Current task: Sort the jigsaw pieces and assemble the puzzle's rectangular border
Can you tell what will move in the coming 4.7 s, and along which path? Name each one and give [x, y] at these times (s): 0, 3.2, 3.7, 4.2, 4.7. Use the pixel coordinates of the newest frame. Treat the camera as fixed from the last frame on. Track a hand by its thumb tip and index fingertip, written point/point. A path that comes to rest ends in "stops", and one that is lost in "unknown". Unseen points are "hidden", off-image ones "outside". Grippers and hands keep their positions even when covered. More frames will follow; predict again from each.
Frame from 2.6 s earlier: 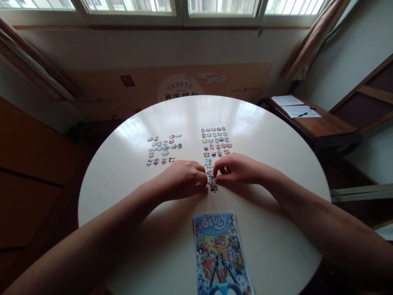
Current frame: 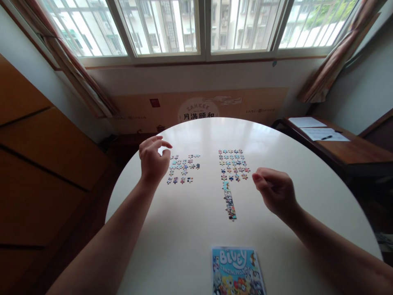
left hand: [164, 151]/[170, 150] [137, 155]/[147, 158] unknown
right hand: [255, 175]/[269, 194] [250, 184]/[266, 202] stops

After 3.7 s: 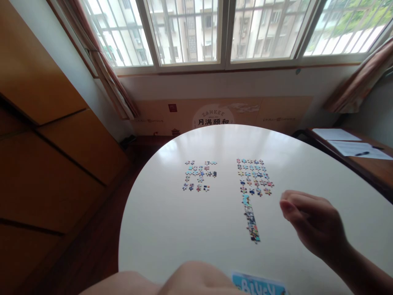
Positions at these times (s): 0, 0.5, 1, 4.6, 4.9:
right hand: [281, 203]/[302, 227] [281, 204]/[301, 228] [280, 201]/[300, 224] [333, 220]/[330, 223] [314, 209]/[305, 216]

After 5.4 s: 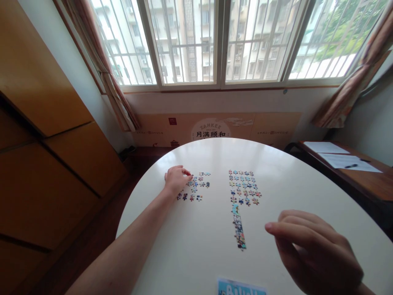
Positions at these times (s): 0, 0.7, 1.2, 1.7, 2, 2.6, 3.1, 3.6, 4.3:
white and purple jigsaw edge piece: [191, 177] [241, 240] [246, 244] [247, 242] [247, 243] [246, 246] [248, 246] [247, 247] [244, 250]
left hand: [191, 177]/[190, 176] [238, 242]/[241, 242] [240, 244]/[246, 249] [240, 241]/[248, 246] [242, 242]/[242, 241] [241, 242]/[242, 243] [244, 242]/[244, 243] [245, 242]/[240, 240] unknown
right hand: [283, 229]/[272, 237] [254, 215]/[248, 216] [249, 236]/[251, 236] [250, 242]/[252, 239] [251, 248]/[251, 240] [250, 242]/[256, 240] [252, 244]/[263, 242] [252, 239]/[265, 242] [251, 240]/[275, 247]

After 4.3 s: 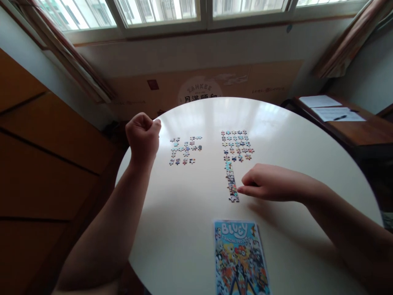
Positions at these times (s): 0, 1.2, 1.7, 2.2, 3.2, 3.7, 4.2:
pink and purple jigsaw edge piece: [192, 143] hidden [202, 144] [206, 168] [209, 172] [233, 202] [235, 202]
right hand: [240, 191]/[262, 193] [232, 187]/[253, 194] [234, 174]/[255, 182] [237, 169]/[254, 177] [243, 175]/[238, 178] [244, 185]/[244, 189] [243, 193]/[249, 194]

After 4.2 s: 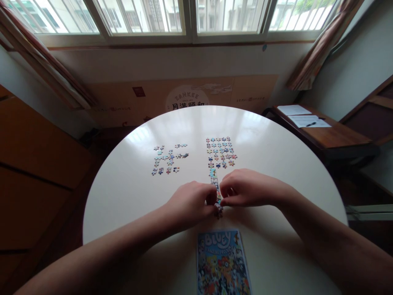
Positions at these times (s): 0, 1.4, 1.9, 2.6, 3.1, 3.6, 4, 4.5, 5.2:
left hand: [214, 209]/[212, 210] [218, 207]/[205, 205] [218, 209]/[207, 207] [218, 210]/[202, 208] [219, 209]/[203, 206] [214, 194]/[198, 195] [202, 177]/[189, 181] [201, 174]/[197, 176] [206, 171]/[190, 180]
right hand: [227, 201]/[232, 202] [225, 202]/[230, 202] [226, 201]/[229, 203] [223, 209]/[231, 204] [222, 209]/[231, 204] [222, 207]/[233, 203] [224, 197]/[238, 195] [236, 188]/[241, 187] [226, 199]/[243, 196]

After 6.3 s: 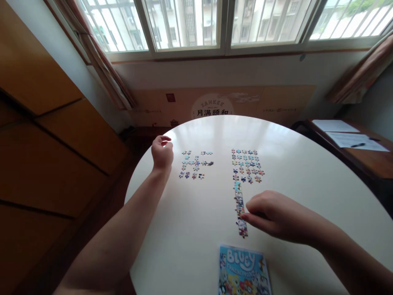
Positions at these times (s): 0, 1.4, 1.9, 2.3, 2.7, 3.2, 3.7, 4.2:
dark blue patterned jigsaw edge piece: [187, 175] [187, 175] [186, 174] [186, 175] [209, 182] [251, 235] [249, 238] [248, 234]
left hand: [169, 146]/[169, 142] [179, 164]/[185, 165] [182, 178]/[188, 175] [185, 179]/[187, 177] [208, 190]/[205, 185] [241, 241]/[245, 244] [246, 239]/[246, 250] [247, 235]/[257, 242]
right hand: [243, 217]/[263, 226] [240, 223]/[256, 234] [241, 214]/[261, 220] [242, 207]/[262, 214] [248, 201]/[271, 206] [252, 204]/[272, 207] [253, 215]/[263, 214] [252, 216]/[263, 216]

